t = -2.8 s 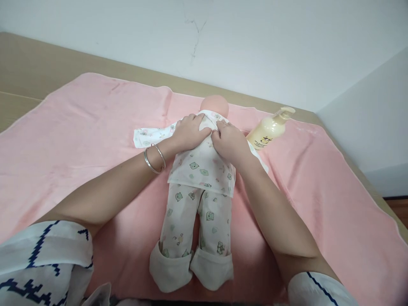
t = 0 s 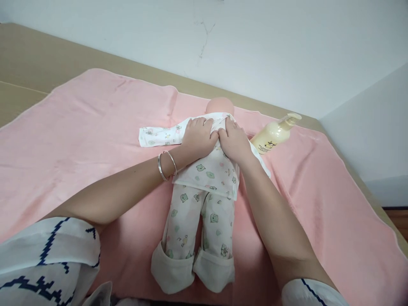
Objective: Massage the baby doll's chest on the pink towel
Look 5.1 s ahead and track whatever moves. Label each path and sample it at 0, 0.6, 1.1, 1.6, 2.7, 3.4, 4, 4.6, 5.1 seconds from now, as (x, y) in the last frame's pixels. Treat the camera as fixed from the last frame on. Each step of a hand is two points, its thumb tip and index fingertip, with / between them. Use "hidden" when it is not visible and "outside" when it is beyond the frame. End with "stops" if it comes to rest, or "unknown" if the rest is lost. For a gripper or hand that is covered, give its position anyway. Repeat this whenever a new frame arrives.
left hand: (212, 129)/(211, 123) (213, 129)/(212, 123) (212, 128)/(212, 123) (211, 128)/(212, 119) (213, 129)/(214, 129) (210, 128)/(211, 123) (215, 133)/(214, 133) (214, 126)/(210, 123) (213, 127)/(210, 121)
right hand: (221, 128)/(222, 119) (220, 128)/(224, 115) (220, 129)/(225, 116) (220, 131)/(218, 133) (220, 130)/(224, 118) (220, 134)/(215, 135) (221, 127)/(221, 125) (220, 130)/(218, 125) (220, 129)/(223, 119)

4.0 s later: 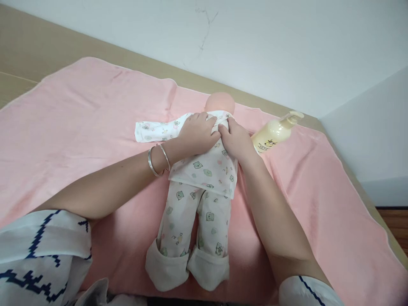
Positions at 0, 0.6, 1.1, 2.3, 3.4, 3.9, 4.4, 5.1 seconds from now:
left hand: (214, 129)/(213, 129) (213, 122)/(209, 119) (213, 123)/(210, 117) (212, 123)/(214, 122) (212, 122)/(213, 121) (211, 123)/(214, 119) (211, 126)/(213, 126) (210, 124)/(211, 120)
right hand: (220, 123)/(221, 121) (219, 126)/(217, 121) (220, 125)/(223, 115) (218, 127)/(220, 120) (220, 126)/(213, 124) (220, 126)/(219, 115) (219, 126)/(220, 116) (220, 129)/(215, 129)

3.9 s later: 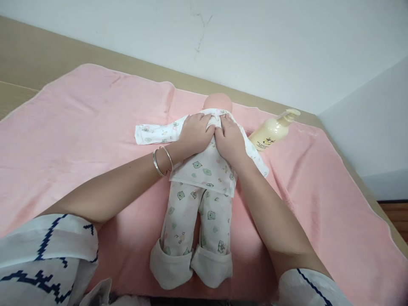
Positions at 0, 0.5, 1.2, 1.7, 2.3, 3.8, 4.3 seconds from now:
left hand: (210, 124)/(212, 120) (210, 127)/(211, 127) (209, 125)/(209, 121) (210, 129)/(211, 131) (208, 125)/(206, 124) (209, 124)/(209, 121) (209, 127)/(210, 128)
right hand: (218, 126)/(217, 116) (217, 127)/(218, 116) (218, 130)/(213, 130) (217, 126)/(218, 117) (218, 130)/(213, 132) (218, 126)/(217, 123) (218, 125)/(215, 128)

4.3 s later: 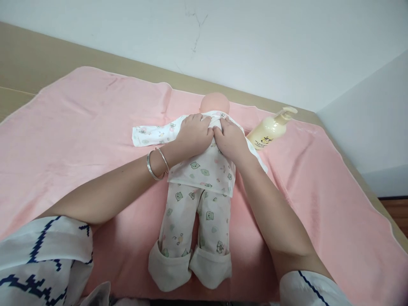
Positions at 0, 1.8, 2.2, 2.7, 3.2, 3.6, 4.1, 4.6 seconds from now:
left hand: (207, 127)/(208, 128) (207, 124)/(209, 117) (208, 124)/(209, 117) (208, 125)/(208, 119) (208, 125)/(207, 115) (208, 124)/(210, 114) (209, 124)/(206, 111) (208, 124)/(205, 113)

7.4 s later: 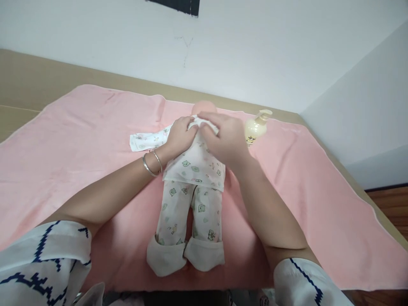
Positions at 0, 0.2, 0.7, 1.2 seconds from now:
left hand: (195, 125)/(199, 123) (200, 118)/(206, 114) (243, 93)/(252, 103) (235, 93)/(246, 102)
right hand: (206, 120)/(192, 123) (287, 75)/(245, 82) (277, 88)/(282, 70) (254, 98)/(242, 112)

